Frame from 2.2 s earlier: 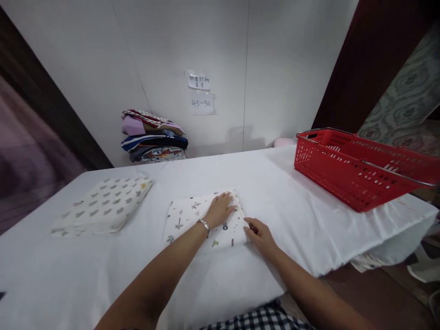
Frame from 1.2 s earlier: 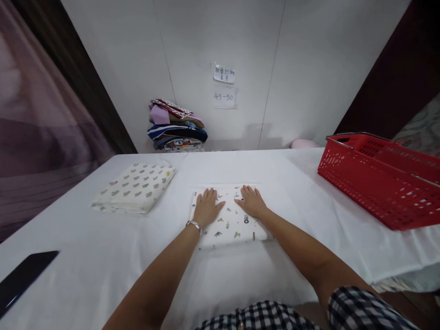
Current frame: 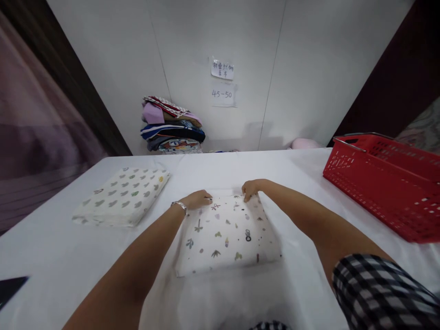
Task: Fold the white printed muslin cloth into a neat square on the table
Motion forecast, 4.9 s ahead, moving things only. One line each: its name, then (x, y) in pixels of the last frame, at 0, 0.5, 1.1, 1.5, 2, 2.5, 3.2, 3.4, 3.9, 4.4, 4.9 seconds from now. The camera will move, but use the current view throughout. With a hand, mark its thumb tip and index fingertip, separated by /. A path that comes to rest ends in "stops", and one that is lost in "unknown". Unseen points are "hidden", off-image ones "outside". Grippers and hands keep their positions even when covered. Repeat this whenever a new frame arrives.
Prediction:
white muslin cloth with small colorful prints: (227, 231) (225, 235) (222, 195) (220, 217) stops
right hand: (247, 204)/(243, 197) (246, 201)/(238, 193) (258, 196)/(246, 187) (261, 232)/(248, 224) (250, 231)/(245, 228) (247, 230)/(245, 234) (245, 232)/(244, 234) (246, 234)/(243, 235) (249, 237)/(243, 235) stops

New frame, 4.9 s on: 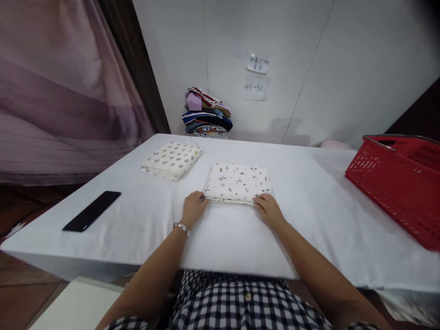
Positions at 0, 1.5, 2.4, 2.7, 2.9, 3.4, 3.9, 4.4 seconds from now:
left hand: (205, 199)/(205, 201) (220, 199)/(219, 187) (226, 205)/(225, 192) unknown
right hand: (257, 204)/(251, 200) (251, 191)/(249, 184) (268, 177)/(268, 177) (264, 175)/(266, 177) (267, 175)/(267, 177) (264, 169)/(265, 173) (265, 176)/(267, 179) (271, 193)/(274, 200)

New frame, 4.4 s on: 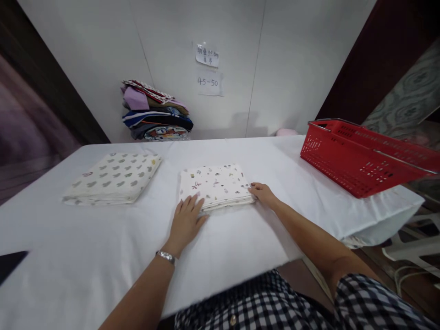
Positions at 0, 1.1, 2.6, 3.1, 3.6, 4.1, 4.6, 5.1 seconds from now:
left hand: (206, 215)/(204, 200) (205, 213)/(204, 202) (199, 209)/(202, 208) (199, 207)/(202, 207) (200, 206)/(202, 210) (202, 207)/(204, 209) (204, 209)/(204, 207) (201, 206)/(203, 208)
right hand: (249, 189)/(253, 194) (252, 193)/(256, 196) (250, 193)/(248, 192) (236, 199)/(232, 200) (239, 199)/(236, 202) (240, 200)/(237, 202) (238, 201)/(234, 200) (237, 198)/(235, 202)

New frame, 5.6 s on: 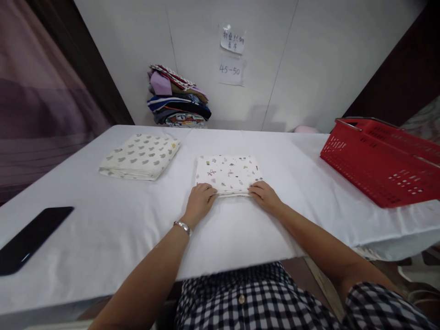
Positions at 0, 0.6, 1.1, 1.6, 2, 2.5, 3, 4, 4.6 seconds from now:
left hand: (216, 194)/(217, 194) (228, 192)/(228, 182) (230, 198)/(232, 185) (225, 178)/(223, 175) (217, 176)/(209, 168) (218, 174)/(211, 167) unknown
right hand: (251, 194)/(247, 192) (250, 192)/(248, 193) (229, 173)/(229, 163) (238, 171)/(242, 163) (237, 169)/(241, 161) unknown

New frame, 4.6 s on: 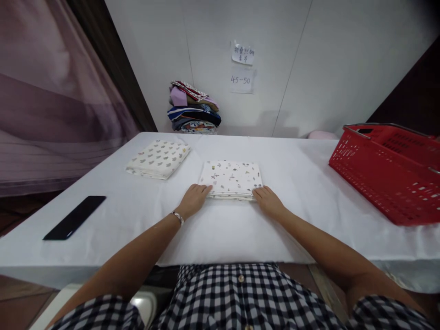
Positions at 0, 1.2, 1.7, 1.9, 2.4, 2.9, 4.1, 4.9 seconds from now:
white muslin cloth with small colorful prints: (231, 179) (233, 198) stops
left hand: (201, 195)/(212, 188) (209, 168)/(207, 168) (211, 170)/(208, 166) (211, 168)/(209, 164) (212, 170)/(209, 167) (212, 170)/(209, 169) (213, 169)/(210, 171) (234, 185)/(233, 175)
right hand: (260, 198)/(250, 193) (260, 172)/(261, 168) (259, 174)/(260, 167) (259, 174)/(260, 167) (259, 174)/(262, 172) (260, 173)/(260, 176) (261, 173)/(260, 175) (260, 173)/(260, 171)

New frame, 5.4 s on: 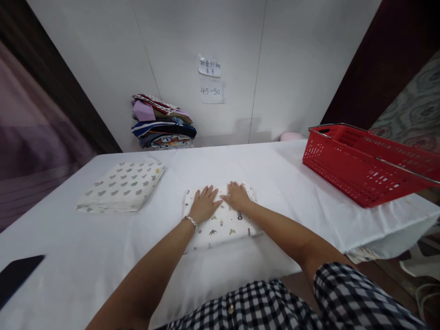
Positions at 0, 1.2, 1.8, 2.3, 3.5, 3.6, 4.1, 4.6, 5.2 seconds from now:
white muslin cloth with small colorful prints: (222, 214) (222, 214) (222, 214) (222, 214) (222, 214) (222, 214) (222, 214) (224, 211) (221, 200)
left hand: (219, 201)/(218, 190) (211, 205)/(204, 193) (211, 205)/(203, 194) (211, 213)/(204, 200) (205, 200)/(197, 191) (204, 199)/(195, 191) (195, 191)/(192, 198) (200, 179)/(197, 178) (194, 168)/(189, 159)
right hand: (220, 196)/(227, 186) (214, 213)/(222, 193) (242, 213)/(247, 200) (213, 209)/(217, 193) (227, 194)/(234, 183) (227, 194)/(234, 183) (228, 194)/(233, 183) (233, 191)/(231, 183) (242, 179)/(241, 176)

